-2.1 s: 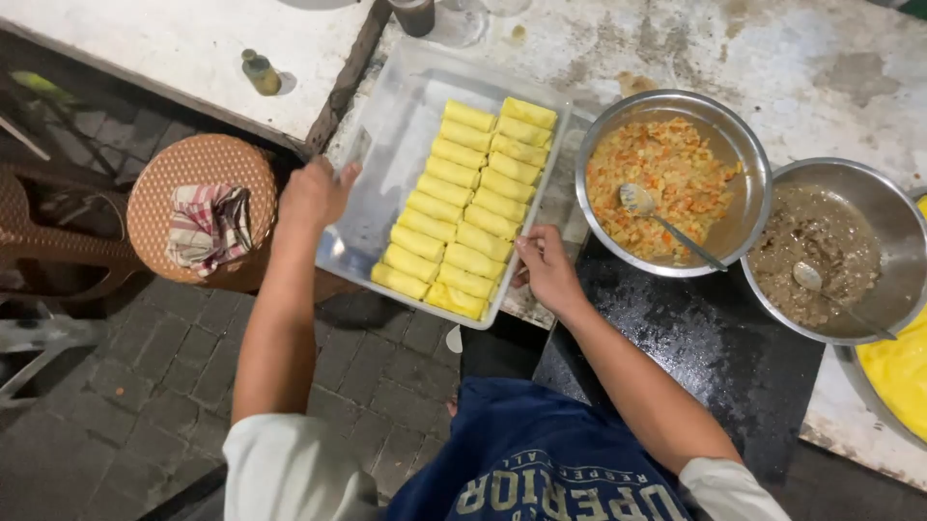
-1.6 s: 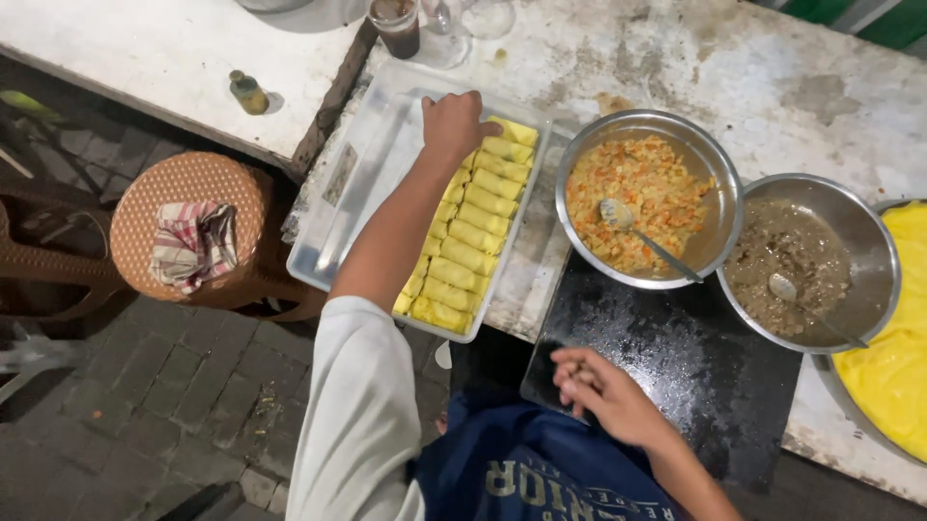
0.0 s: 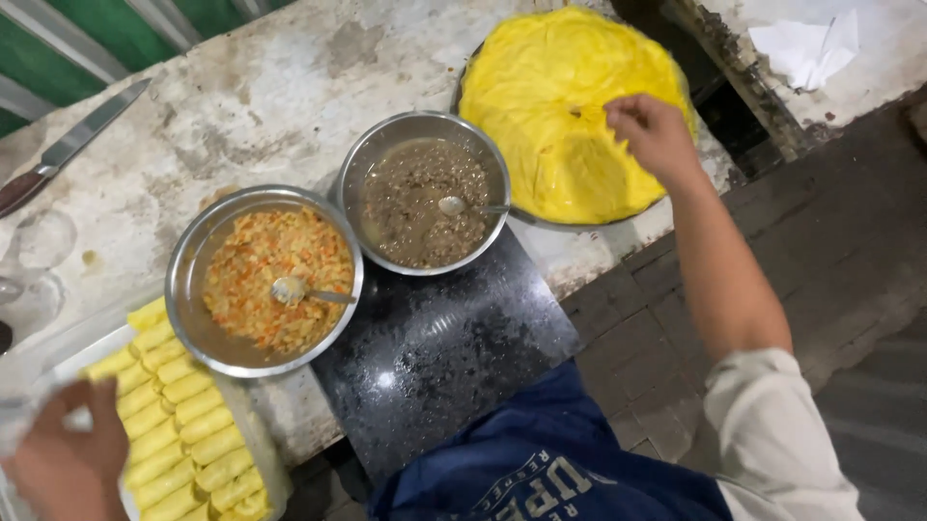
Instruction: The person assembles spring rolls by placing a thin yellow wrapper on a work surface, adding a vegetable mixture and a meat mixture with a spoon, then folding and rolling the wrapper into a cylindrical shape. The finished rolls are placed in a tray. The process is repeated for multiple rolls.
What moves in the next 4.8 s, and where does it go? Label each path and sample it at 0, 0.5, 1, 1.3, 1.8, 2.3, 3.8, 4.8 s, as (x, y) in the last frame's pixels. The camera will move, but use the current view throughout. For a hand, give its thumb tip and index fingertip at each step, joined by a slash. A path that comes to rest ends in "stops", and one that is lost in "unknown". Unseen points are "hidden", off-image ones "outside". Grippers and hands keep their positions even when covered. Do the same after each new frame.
thin yellow wrapper: hidden hidden hidden hidden hidden (575, 49) (560, 51) (520, 34)
right hand: (614, 118)/(608, 114) (599, 56)/(592, 55) (581, 67)/(577, 62) (585, 59)/(579, 58) (596, 42)/(598, 43) (591, 26)/(589, 33) (550, 10)/(559, 10) outside

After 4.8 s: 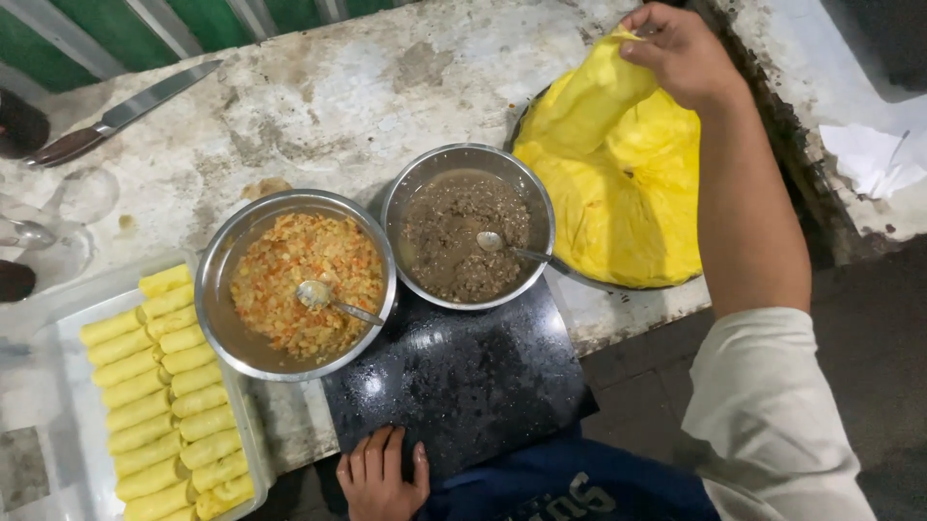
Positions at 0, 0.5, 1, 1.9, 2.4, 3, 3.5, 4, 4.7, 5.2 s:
thin yellow wrapper: (597, 94) (595, 233) (466, 400) (441, 381) (436, 384) (435, 381) (435, 389) stops
metal vegetable spoon: (338, 304) (338, 304) (338, 304) (338, 304) (338, 304) (338, 304) (338, 304) (305, 301) (306, 325) (306, 348)
left hand: (420, 444)/(400, 431) (459, 429)/(442, 373) (436, 425)/(429, 409) (387, 374)/(392, 363) (442, 440)/(433, 403) (496, 472)/(488, 425) (408, 472)/(385, 441) (355, 424)/(302, 403) (359, 394)/(295, 383) (355, 399)/(295, 387)
right hand: (623, 42)/(624, 36) (645, 198)/(617, 173) (499, 404)/(476, 383) (453, 343)/(448, 317) (477, 425)/(465, 397) (500, 432)/(479, 399) (380, 338)/(383, 333) (322, 318)/(324, 301) (319, 324)/(307, 325) (320, 342)/(305, 342)

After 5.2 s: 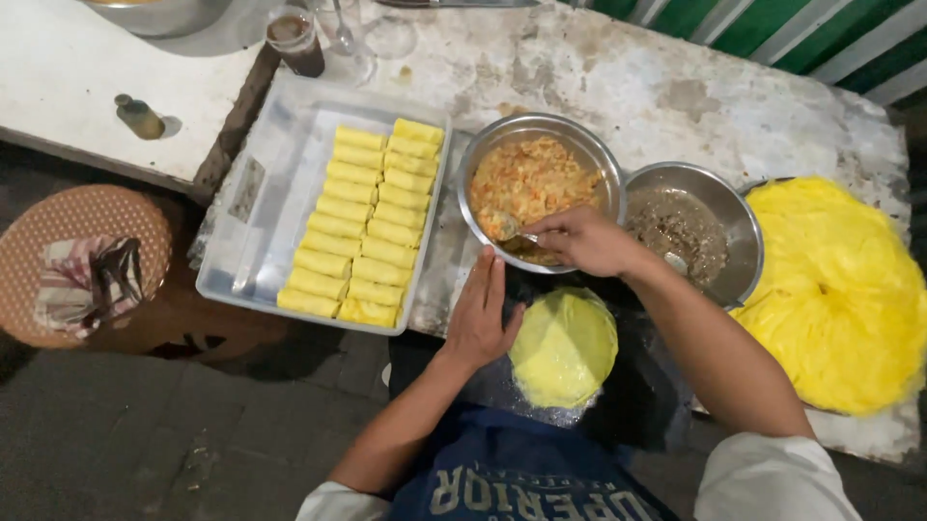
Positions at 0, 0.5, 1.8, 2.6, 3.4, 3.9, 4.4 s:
metal vegetable spoon: (527, 236) (519, 213) (603, 377) (603, 388) (631, 358) (551, 213) hidden
left hand: (524, 301)/(504, 258) (514, 298)/(492, 251) (560, 381)/(575, 363) (579, 392)/(589, 373) (560, 388)/(561, 382) (544, 380)/(547, 376) (557, 389)/(554, 377)
right hand: (543, 238)/(524, 232) (522, 226)/(513, 223) (617, 392)/(608, 381) (622, 402)/(612, 393) (649, 377)/(645, 362) (593, 234)/(583, 234) unknown

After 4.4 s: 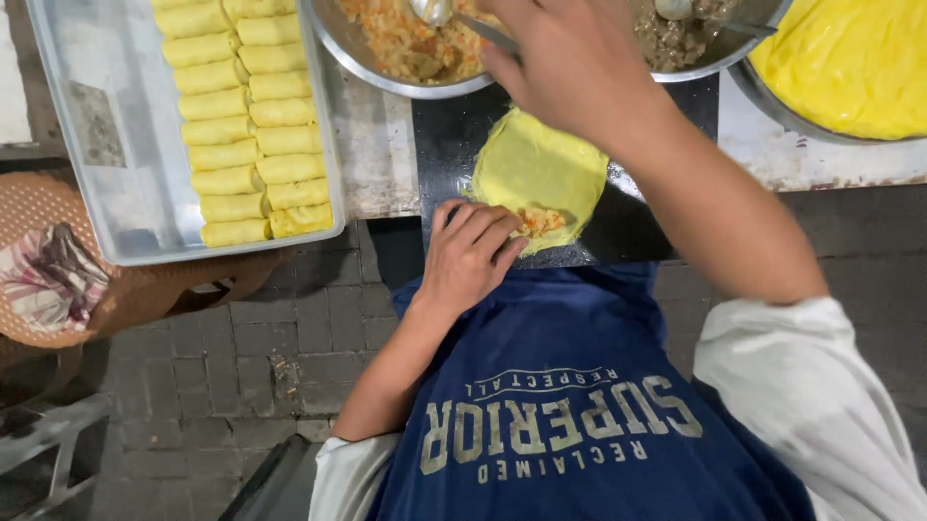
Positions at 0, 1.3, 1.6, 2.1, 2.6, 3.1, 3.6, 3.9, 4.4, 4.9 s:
metal meat spoon: (711, 17) (711, 17) (711, 17) (711, 17) (711, 17) (711, 15) outside outside outside (707, 16)
left hand: (527, 235)/(520, 222) (530, 228)/(528, 204) (537, 225)/(543, 212) (524, 229)/(523, 209) (519, 222)/(520, 211) (492, 234)/(491, 220) (486, 232)/(482, 213) stops

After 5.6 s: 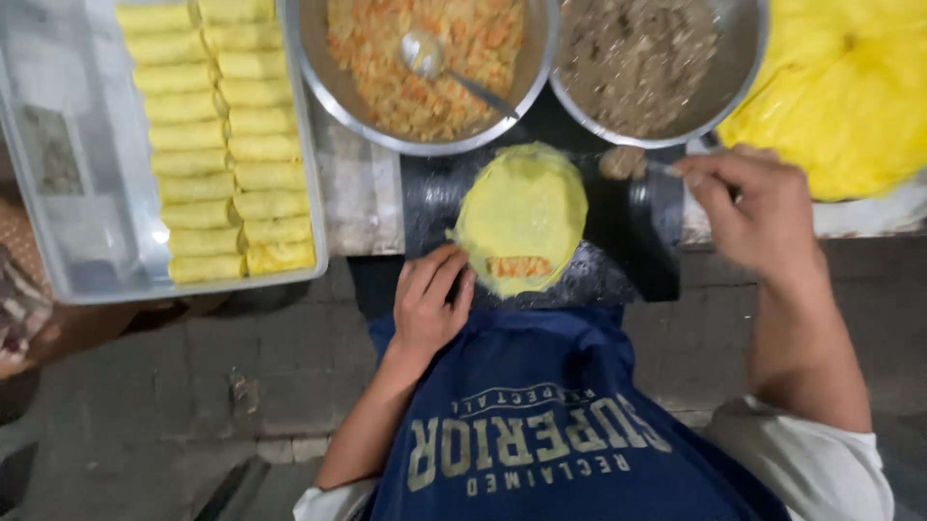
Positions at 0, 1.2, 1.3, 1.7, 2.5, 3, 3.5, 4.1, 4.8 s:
metal meat spoon: (660, 168) (575, 250) (578, 250) (570, 246) (582, 246) (576, 253) (584, 258) (708, 40) (657, 39)
left hand: (472, 273)/(470, 255) (504, 265)/(514, 257) (510, 265)/(512, 252) (513, 267)/(511, 263) (513, 256)/(513, 244) (498, 258)/(512, 257) (513, 263)/(520, 263) (492, 266)/(508, 260) (498, 268)/(507, 256)
right hand: (689, 172)/(677, 170) (609, 265)/(599, 259) (614, 265)/(604, 259) (604, 264)/(592, 258) (613, 266)/(603, 255) (607, 270)/(594, 262) (620, 271)/(609, 263) (728, 50)/(727, 65) (674, 46)/(671, 61)

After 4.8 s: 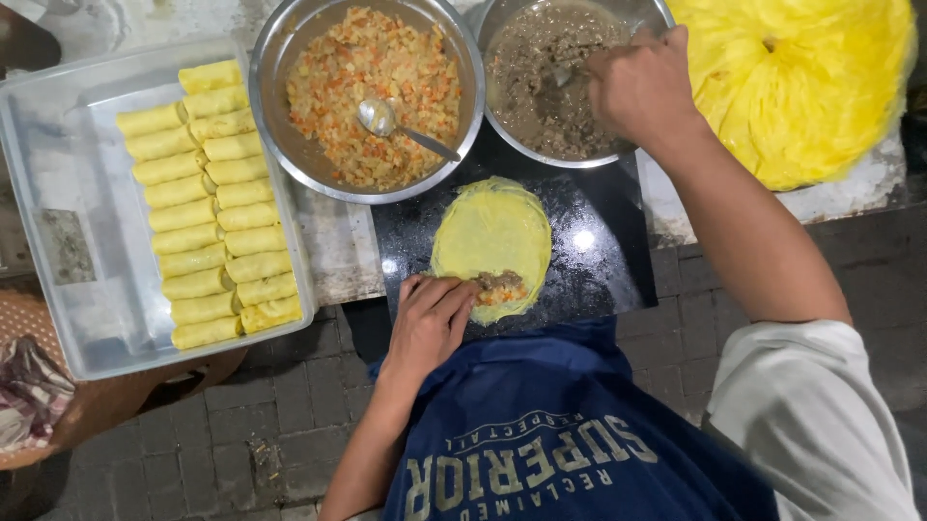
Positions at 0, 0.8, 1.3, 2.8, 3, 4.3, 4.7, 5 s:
metal meat spoon: (587, 71) (583, 98) (591, 155) (593, 244) (646, 147) (593, 65) (581, 79) (585, 79)
left hand: (471, 296)/(477, 284) (475, 297)/(478, 284) (471, 297)/(474, 286) (489, 286)/(493, 280) (485, 293)/(488, 270) stops
right hand: (602, 74)/(604, 87) (601, 88)/(591, 89) (626, 150)/(613, 155) (623, 252)/(622, 259) (671, 155)/(669, 181) (607, 68)/(605, 68) (593, 75)/(591, 77) (596, 82)/(603, 84)

